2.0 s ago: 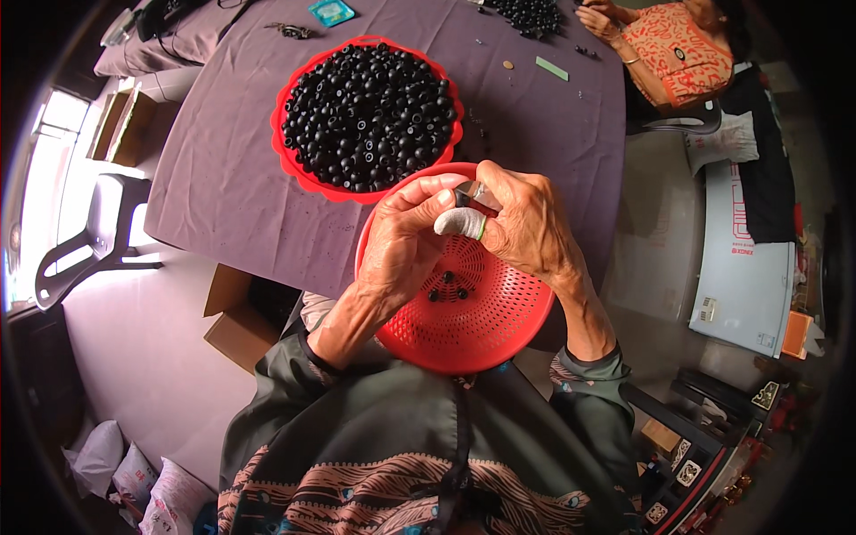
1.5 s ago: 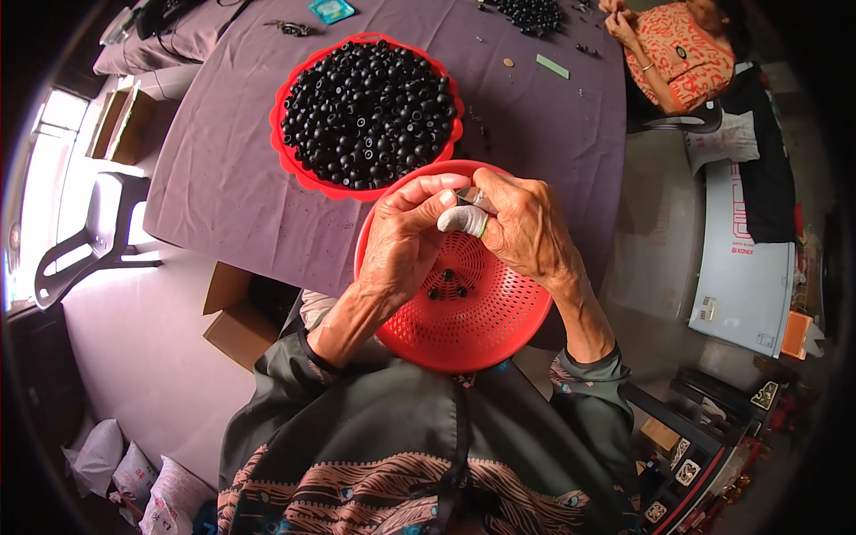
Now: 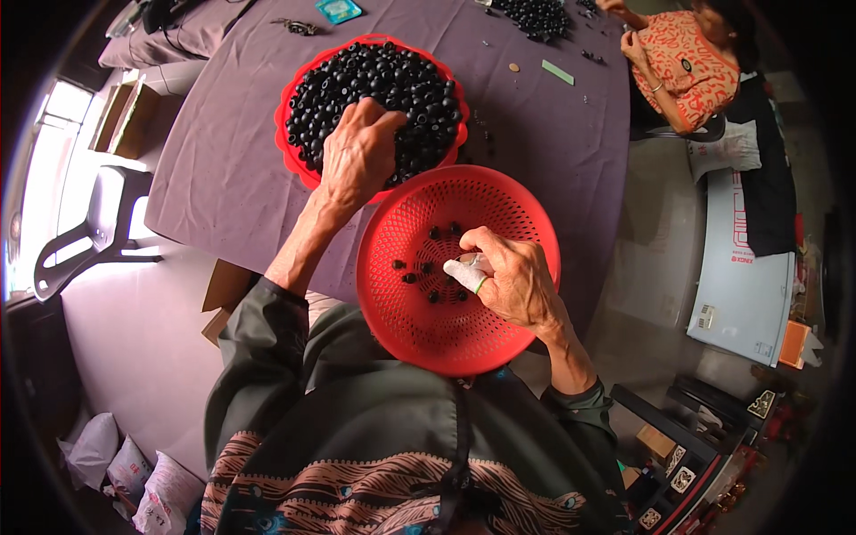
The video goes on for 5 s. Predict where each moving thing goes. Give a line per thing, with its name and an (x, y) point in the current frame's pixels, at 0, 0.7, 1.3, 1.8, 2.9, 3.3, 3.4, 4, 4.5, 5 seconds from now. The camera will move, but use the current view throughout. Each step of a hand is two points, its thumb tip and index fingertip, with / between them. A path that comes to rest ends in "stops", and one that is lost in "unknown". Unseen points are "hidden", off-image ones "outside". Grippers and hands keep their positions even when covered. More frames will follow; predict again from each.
small metal blade: (476, 259) (479, 192) (480, 190) (476, 190) (483, 194) (479, 197) (478, 200) (480, 198) (480, 195) (488, 217)
black bead: hidden (444, 174) (457, 193) (460, 195) (464, 199) (463, 198) (463, 198) (463, 200) (461, 200) hidden
left hand: (386, 136)/(400, 120) (418, 162)/(442, 157) (442, 188)/(459, 171) (442, 189)/(460, 173) (450, 191)/(466, 180) (446, 193)/(459, 180) (444, 194)/(458, 179) (446, 192)/(458, 181) (445, 191)/(458, 181) (455, 221)/(463, 211)
right hand: (453, 268)/(471, 251) (443, 209)/(475, 193) (438, 221)/(479, 188) (438, 221)/(485, 191) (444, 228)/(491, 192) (442, 222)/(484, 193) (443, 218)/(481, 195) (440, 227)/(483, 193) (442, 225)/(484, 192) (453, 241)/(497, 218)

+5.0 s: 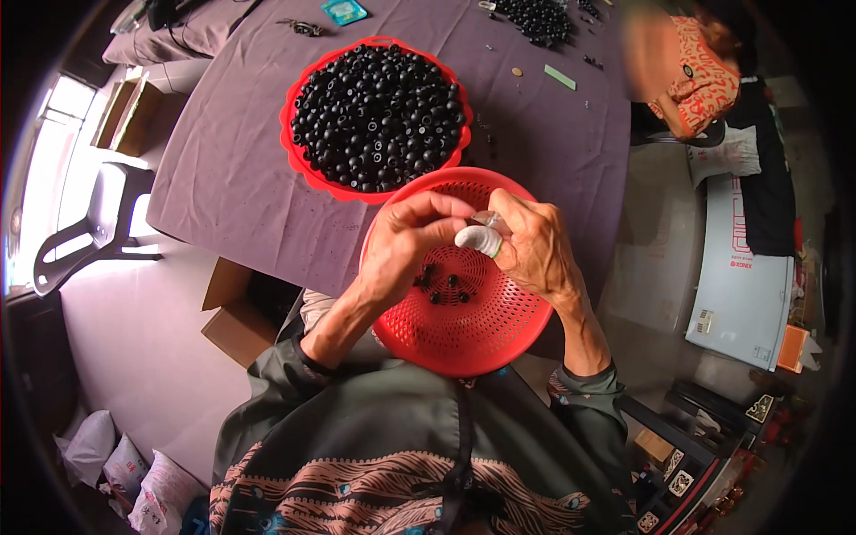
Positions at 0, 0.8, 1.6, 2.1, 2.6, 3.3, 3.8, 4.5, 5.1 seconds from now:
small metal blade: (491, 219) (482, 246) (470, 254) (494, 195) (490, 194) (456, 229) (494, 218) (495, 215) (487, 219)
black bead: hidden hidden hidden (444, 176) hidden hidden (470, 211) (459, 198) (462, 206)
left hand: (458, 223)/(466, 213) (387, 129)/(382, 114) (391, 117)/(391, 103) (422, 171)/(444, 160) (448, 196)/(465, 186) (425, 172)/(468, 186) (439, 187)/(460, 181) (443, 191)/(457, 191) (445, 202)/(450, 194)
right hand: (456, 242)/(499, 220) (458, 257)/(490, 251) (446, 268)/(477, 256) (460, 213)/(481, 193) (459, 206)/(489, 193) (458, 234)/(452, 209) (467, 221)/(473, 201) stops

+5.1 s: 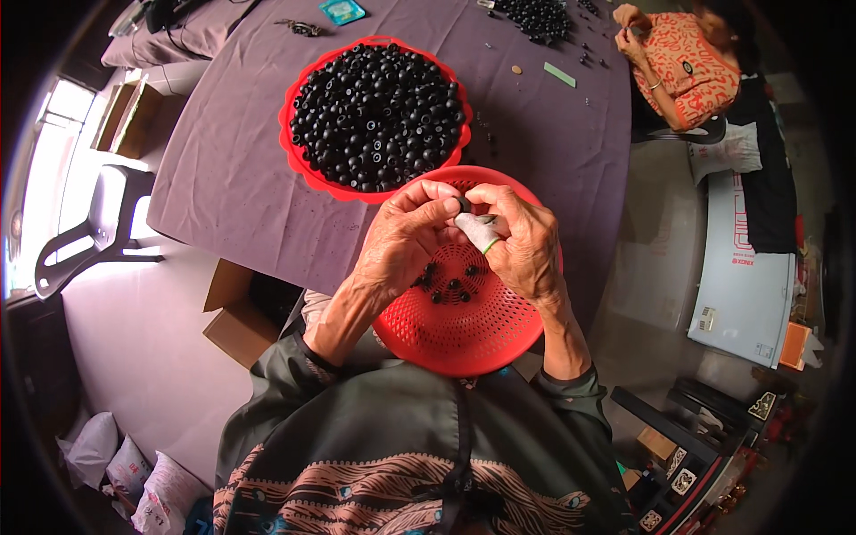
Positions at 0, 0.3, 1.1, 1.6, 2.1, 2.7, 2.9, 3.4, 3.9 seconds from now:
small metal blade: (488, 218) (500, 208) (483, 199) (480, 206) (486, 212) (481, 200) (480, 205) (486, 208) (479, 202)
right hand: (467, 217)/(472, 198) (464, 219)/(478, 203) (440, 228)/(460, 181) (445, 225)/(484, 212) (455, 232)/(488, 212) (452, 222)/(485, 205) (448, 225)/(486, 209) (451, 232)/(490, 213) (443, 227)/(488, 208)

